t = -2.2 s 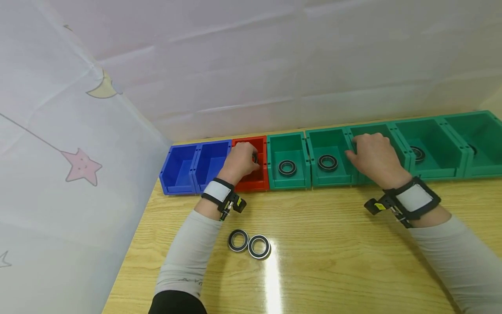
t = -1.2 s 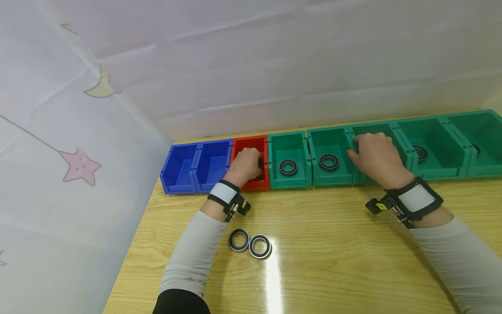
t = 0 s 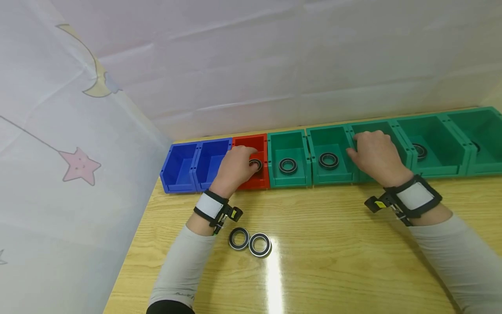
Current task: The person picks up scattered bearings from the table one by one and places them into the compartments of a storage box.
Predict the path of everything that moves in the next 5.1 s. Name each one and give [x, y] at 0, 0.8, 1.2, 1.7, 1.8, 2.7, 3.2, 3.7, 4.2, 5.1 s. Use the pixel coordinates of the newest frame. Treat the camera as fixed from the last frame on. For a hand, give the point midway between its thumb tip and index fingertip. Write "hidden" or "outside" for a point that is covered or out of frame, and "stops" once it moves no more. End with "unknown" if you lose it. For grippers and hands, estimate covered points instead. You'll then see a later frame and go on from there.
black and silver ball bearing: [260, 245] [260, 245] [260, 247] [261, 245] [261, 246] [261, 246] [253, 230] [243, 212] [236, 200] [220, 177]
left hand: [262, 159] [273, 230] [275, 255] [275, 260] [275, 260] [275, 259] [268, 240] [258, 221] [250, 207] [235, 182]

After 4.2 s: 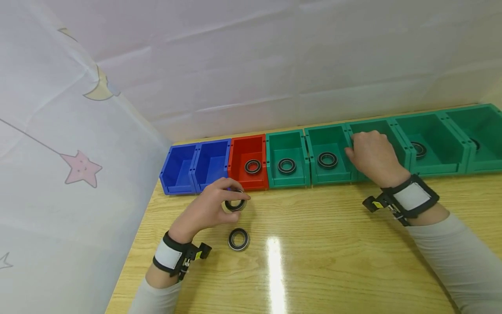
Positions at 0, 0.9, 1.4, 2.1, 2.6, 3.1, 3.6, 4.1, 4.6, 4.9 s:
black and silver ball bearing: [235, 201] [219, 178] [208, 168] [204, 164] [205, 163] [210, 164] [215, 167] [218, 170] stops
left hand: [248, 207] [234, 183] [224, 172] [218, 165] [220, 164] [225, 166] [227, 166] [229, 167] stops

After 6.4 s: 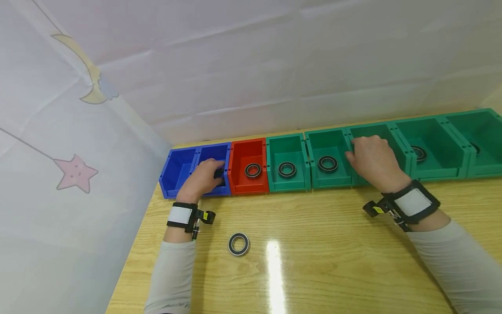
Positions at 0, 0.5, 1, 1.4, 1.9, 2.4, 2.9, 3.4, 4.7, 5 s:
black and silver ball bearing: [238, 244] [238, 244] [238, 244] [238, 244] [240, 244] [240, 244] [240, 244] [239, 244] [237, 237] [232, 230]
left hand: [229, 172] [227, 178] [246, 212] [257, 234] [261, 250] [259, 252] [254, 252] [252, 251] [247, 244] [243, 236]

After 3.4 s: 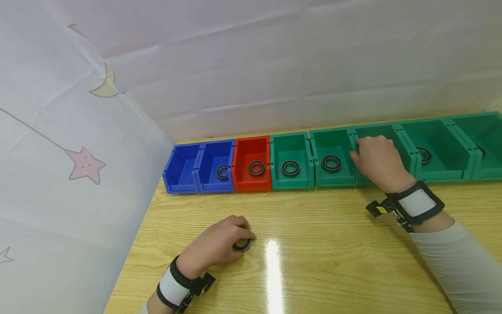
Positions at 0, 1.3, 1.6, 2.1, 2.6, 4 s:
black and silver ball bearing: [241, 241] [239, 234] [234, 227] [229, 216] [225, 201] [194, 168]
left hand: [255, 248] [250, 241] [245, 232] [241, 221] [237, 206] [206, 171]

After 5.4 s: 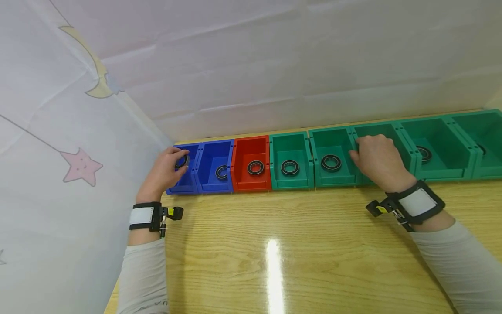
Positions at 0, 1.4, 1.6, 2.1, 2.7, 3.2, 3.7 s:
black and silver ball bearing: [180, 161] [185, 169] [186, 171] stops
left hand: [192, 159] [195, 166] [195, 167] stops

